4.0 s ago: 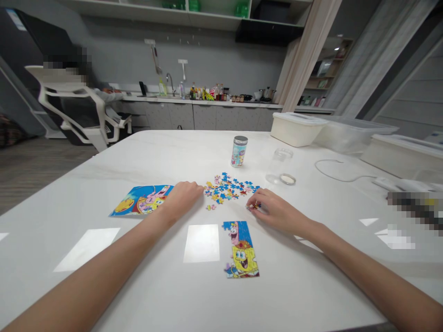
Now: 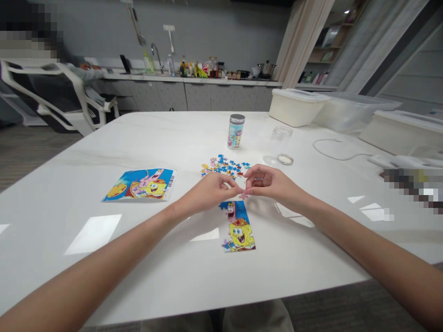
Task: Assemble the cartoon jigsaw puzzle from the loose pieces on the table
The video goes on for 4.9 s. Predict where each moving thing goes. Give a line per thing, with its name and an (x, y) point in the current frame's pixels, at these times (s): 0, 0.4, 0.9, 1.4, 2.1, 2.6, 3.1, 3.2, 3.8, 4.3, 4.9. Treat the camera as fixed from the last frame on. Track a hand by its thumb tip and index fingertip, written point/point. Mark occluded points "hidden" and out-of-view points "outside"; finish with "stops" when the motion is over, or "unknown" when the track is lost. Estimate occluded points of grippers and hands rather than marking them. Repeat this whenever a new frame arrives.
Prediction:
pink jigsaw piece: (244, 194) (247, 196) (242, 195) (240, 202) (224, 221) (224, 221) (225, 221) (225, 221) (224, 220) (236, 204) (234, 208)
left hand: (242, 191)/(238, 198) (242, 199)/(239, 203) (241, 198)/(237, 203) (240, 204)/(236, 207) (224, 222)/(218, 222) (223, 225)/(215, 224) (223, 227)/(219, 220) (222, 227)/(220, 218) (222, 228)/(217, 222) (243, 214)/(228, 204) (235, 210)/(228, 211)
right hand: (246, 192)/(246, 179) (243, 187)/(243, 187) (243, 192)/(243, 191) (241, 197)/(242, 194) (246, 222)/(238, 224) (246, 221)/(238, 224) (245, 221)/(239, 223) (246, 221)/(238, 223) (246, 221)/(238, 222) (235, 205)/(239, 206) (236, 206)/(235, 200)

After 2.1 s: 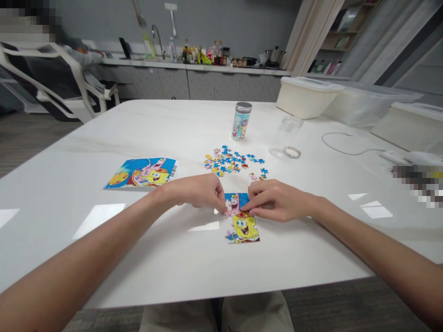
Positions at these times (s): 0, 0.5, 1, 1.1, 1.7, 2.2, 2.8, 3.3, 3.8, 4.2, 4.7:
pink jigsaw piece: (228, 212) (228, 213) (229, 212) (229, 212) (227, 211) (241, 196) (239, 200) (239, 201) (230, 212) stops
left hand: (227, 214)/(222, 213) (226, 217)/(218, 215) (226, 218)/(222, 211) (225, 218)/(223, 210) (225, 219)/(220, 213) (249, 206)/(232, 196) (240, 201)/(232, 202) (238, 207)/(232, 205) (228, 213)/(224, 214) (229, 215)/(220, 213) (228, 216)/(220, 214)
right hand: (250, 214)/(242, 216) (250, 214)/(242, 216) (250, 213)/(242, 215) (250, 213)/(242, 215) (250, 213)/(242, 214) (241, 196)/(243, 197) (241, 197)/(239, 192) (240, 204)/(241, 198) (249, 210)/(241, 214) (252, 225)/(244, 228) (252, 223)/(243, 227)

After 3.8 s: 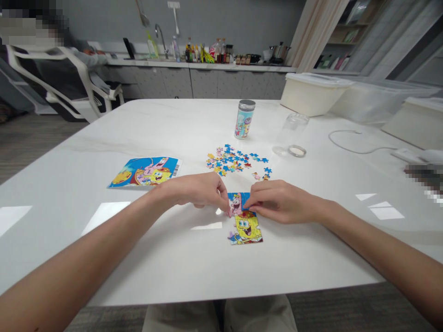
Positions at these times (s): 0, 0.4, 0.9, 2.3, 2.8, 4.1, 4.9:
left hand: (230, 213)/(226, 214) (232, 215)/(222, 213) (230, 216)/(222, 213) (223, 223)/(216, 216) (224, 219)/(222, 212) (222, 221)/(221, 213) (229, 217)/(229, 212)
right hand: (252, 210)/(244, 213) (254, 225)/(247, 228) (255, 223)/(246, 227) (255, 223)/(243, 225) (255, 222)/(244, 225) stops

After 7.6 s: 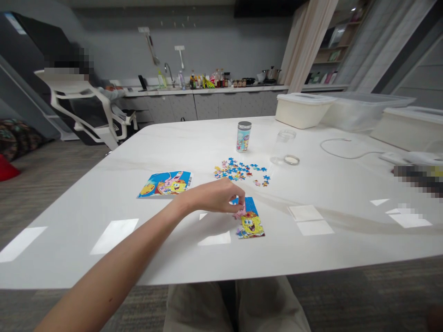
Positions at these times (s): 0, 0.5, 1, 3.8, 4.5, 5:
left hand: (240, 209)/(239, 210) (241, 210)/(239, 211) (232, 202)/(224, 208) (230, 202)/(220, 209) stops

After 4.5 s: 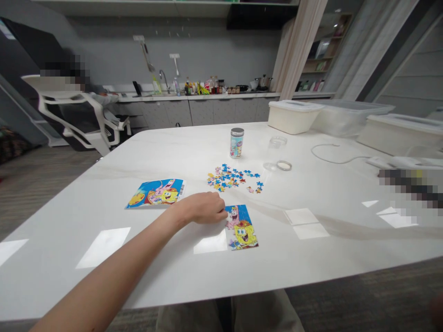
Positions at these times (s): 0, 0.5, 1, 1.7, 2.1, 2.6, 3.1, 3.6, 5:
left hand: (224, 211)/(214, 218) (223, 210)/(214, 219) (204, 188)/(197, 195) (216, 195)/(212, 195) (218, 195)/(216, 194) (212, 196)/(213, 195) (214, 198)/(214, 197) stops

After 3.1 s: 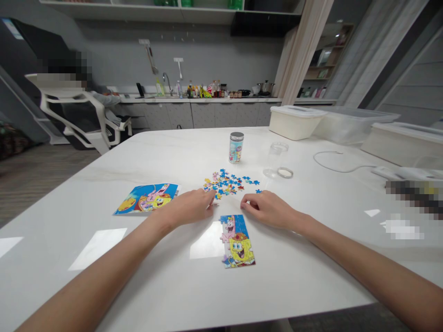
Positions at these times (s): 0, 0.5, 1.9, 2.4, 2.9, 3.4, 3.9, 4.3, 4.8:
left hand: (210, 206)/(209, 204) (211, 205)/(210, 205) (212, 203)/(210, 204) (211, 201)/(207, 204) (213, 203)/(211, 201) (213, 206)/(213, 202) (208, 202)/(208, 199) (205, 198)/(203, 198) (209, 200)/(209, 194)
right hand: (244, 204)/(244, 211) (244, 204)/(244, 211) (252, 198)/(251, 200) (250, 199)/(249, 199) (249, 200)/(246, 201) (249, 202)/(247, 202) (257, 192)/(253, 189) (259, 194)/(259, 197) (249, 204)/(242, 196)

